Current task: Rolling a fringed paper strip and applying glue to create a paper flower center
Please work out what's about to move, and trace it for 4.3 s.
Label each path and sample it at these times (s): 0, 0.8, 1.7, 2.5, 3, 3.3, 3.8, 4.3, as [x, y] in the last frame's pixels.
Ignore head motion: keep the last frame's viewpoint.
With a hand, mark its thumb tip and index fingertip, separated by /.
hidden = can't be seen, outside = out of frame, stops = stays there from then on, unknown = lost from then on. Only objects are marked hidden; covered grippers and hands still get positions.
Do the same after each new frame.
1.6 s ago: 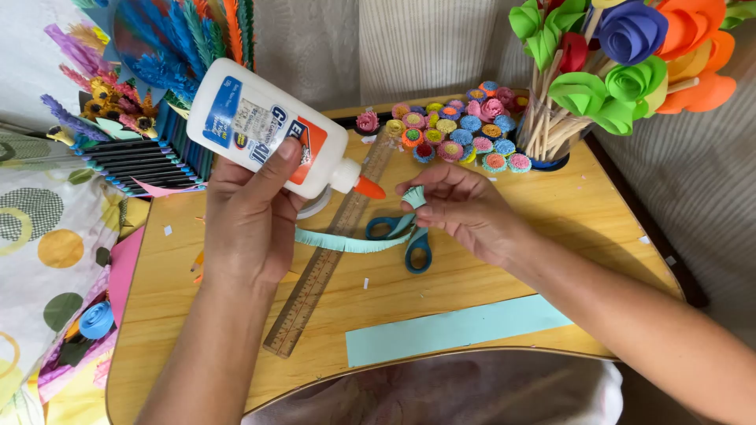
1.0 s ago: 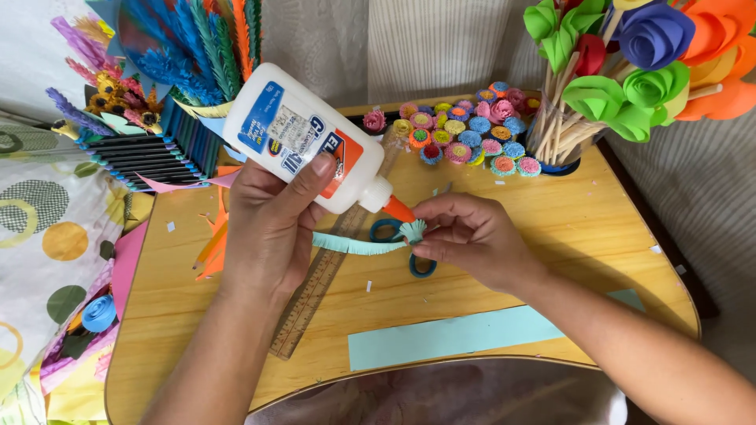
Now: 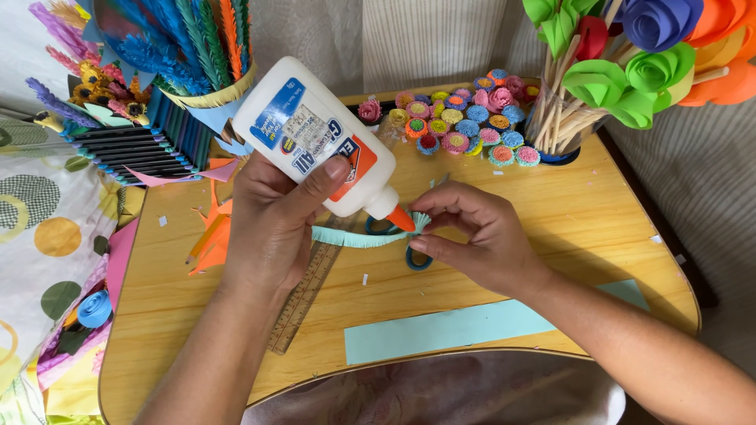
white glue bottle with orange tip: [319, 139] [316, 139] [315, 138] [307, 133] [287, 118] [331, 129] [332, 96] [323, 97]
small mint fringed paper roll: [419, 222] [416, 222] [415, 223] [416, 219] [420, 199] [436, 177] [440, 174] [438, 170]
left hand: [342, 163]/[332, 146] [339, 161]/[326, 141] [339, 162]/[327, 144] [333, 159]/[320, 139] [335, 149]/[312, 126] [333, 114]/[348, 120] [337, 133]/[350, 114] [337, 141]/[351, 119]
right hand: [414, 244]/[413, 211] [415, 245]/[412, 202] [413, 244]/[410, 200] [413, 239]/[411, 193] [420, 216]/[419, 188] [431, 192]/[434, 166] [435, 192]/[441, 163] [455, 163]/[441, 158]

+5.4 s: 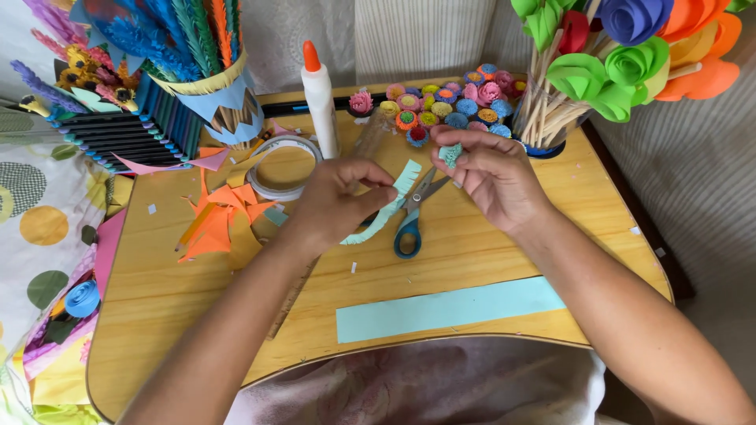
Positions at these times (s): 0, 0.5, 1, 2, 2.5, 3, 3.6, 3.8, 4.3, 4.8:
small mint fringed paper roll: [450, 155] [448, 155] [473, 192] [485, 142] [440, 174] [447, 162] [458, 157] [457, 161] [472, 142] [467, 143]
mint fringed paper strip: [380, 220] [378, 202] [404, 227] [400, 212] [407, 210] [433, 210] [445, 207] [433, 193] [439, 187] [403, 158]
left hand: [392, 194]/[398, 186] [379, 190]/[379, 182] [377, 173]/[408, 200] [369, 247]/[353, 264] [389, 199]/[398, 187] [396, 214]/[420, 189] [421, 227]/[439, 202] [427, 230]/[452, 205] [432, 199]/[433, 164] [396, 168]/[406, 140]
right hand: [454, 160]/[440, 132] [452, 163]/[442, 135] [491, 201]/[455, 156] [497, 154]/[481, 118] [451, 181]/[434, 143] [457, 171]/[443, 136] [463, 170]/[453, 131] [462, 172]/[451, 133] [473, 157]/[473, 124] [466, 161]/[470, 129]

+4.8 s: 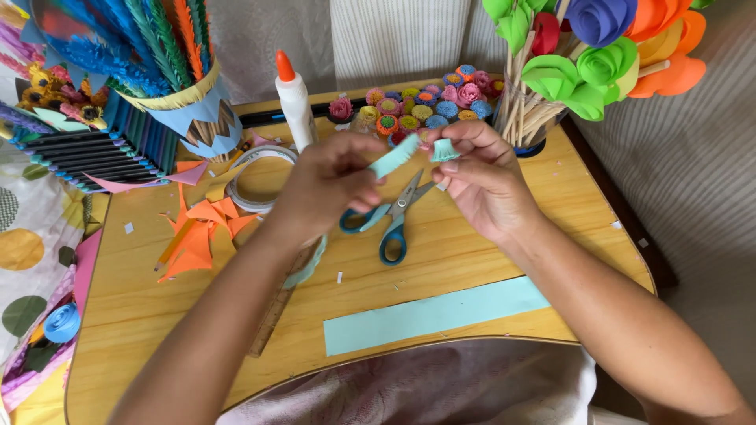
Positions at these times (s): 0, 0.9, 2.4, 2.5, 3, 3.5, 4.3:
small mint fringed paper roll: [444, 150] [400, 192] [394, 218] [394, 219] [396, 219] [397, 220] [391, 214]
mint fringed paper strip: [380, 168] [290, 253] [379, 233] [380, 233] [384, 232] [385, 229] [378, 220]
left hand: [375, 178]/[383, 150] [337, 204]/[342, 189] [373, 235]/[370, 229] [373, 233]/[371, 230] [374, 232]/[373, 230] [374, 227]/[371, 226] [367, 224]/[365, 224]
right hand: [444, 168]/[445, 136] [405, 209]/[398, 180] [404, 226]/[395, 205] [404, 231]/[394, 208] [404, 238]/[394, 210] [402, 240]/[396, 211] [398, 227]/[390, 204]

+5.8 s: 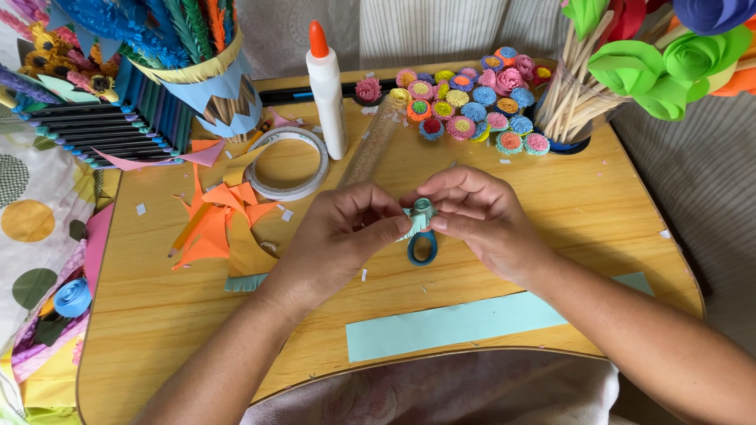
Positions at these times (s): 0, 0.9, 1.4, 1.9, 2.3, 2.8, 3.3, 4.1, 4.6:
mint fringed paper strip: [409, 227] [412, 223] [416, 223] [417, 222] [418, 219] [379, 225] [401, 225] [351, 246] [366, 220]
left hand: [405, 226]/[405, 222] [401, 219]/[398, 218] [404, 220]/[401, 220] [405, 219]/[405, 218] [406, 217]/[407, 213] [375, 173]/[396, 167] [394, 212]/[381, 133] [371, 177]/[383, 163] [411, 217]/[406, 211]

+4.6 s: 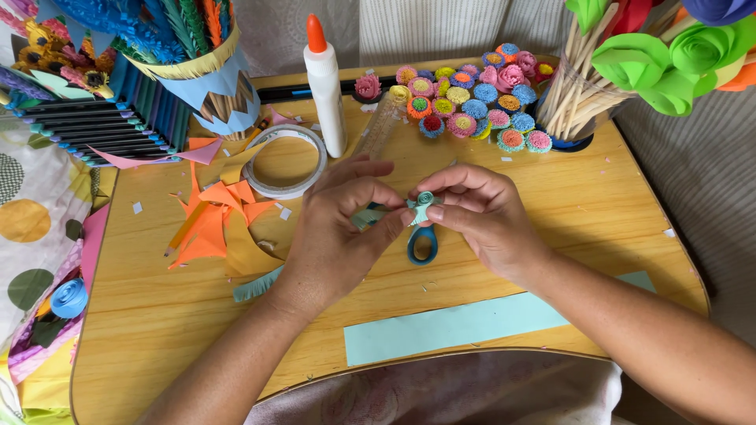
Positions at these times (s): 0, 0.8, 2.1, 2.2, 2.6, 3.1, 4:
small mint fringed paper roll: [424, 203] [423, 203] [429, 221] [433, 228] [440, 236] [428, 217] [412, 200]
mint fringed paper strip: [364, 217] [268, 278] [273, 274] [280, 265] [308, 215] [291, 208] [273, 223]
left hand: [410, 214]/[404, 209] [407, 211]/[400, 208] [417, 216]/[412, 208] [423, 222]/[425, 200] [431, 233]/[443, 217] [422, 216]/[421, 204] [414, 203]/[395, 202]
right hand: [431, 215]/[425, 189] [430, 213]/[421, 189] [443, 227]/[422, 198] [449, 229]/[423, 172] [452, 233]/[423, 192] [440, 212]/[436, 205] [441, 207]/[418, 191]

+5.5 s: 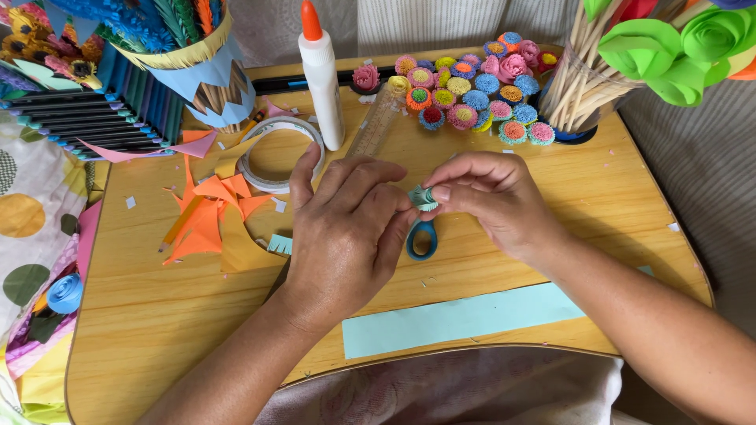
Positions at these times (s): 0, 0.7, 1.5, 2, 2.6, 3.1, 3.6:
small mint fringed paper roll: [424, 198] [428, 216] [433, 234] [421, 207] [408, 190] [410, 197] [411, 197]
left hand: [408, 204]/[399, 211] [415, 210]/[406, 214] [428, 234]/[445, 217] [414, 206]/[418, 197] [403, 193]/[394, 188] [408, 199]/[397, 199] [411, 200]/[398, 200]
right hand: [436, 194]/[429, 185] [436, 212]/[426, 205] [440, 228]/[409, 168] [443, 186]/[411, 157] [430, 199]/[415, 180] [423, 199]/[415, 187] [424, 203]/[416, 187]

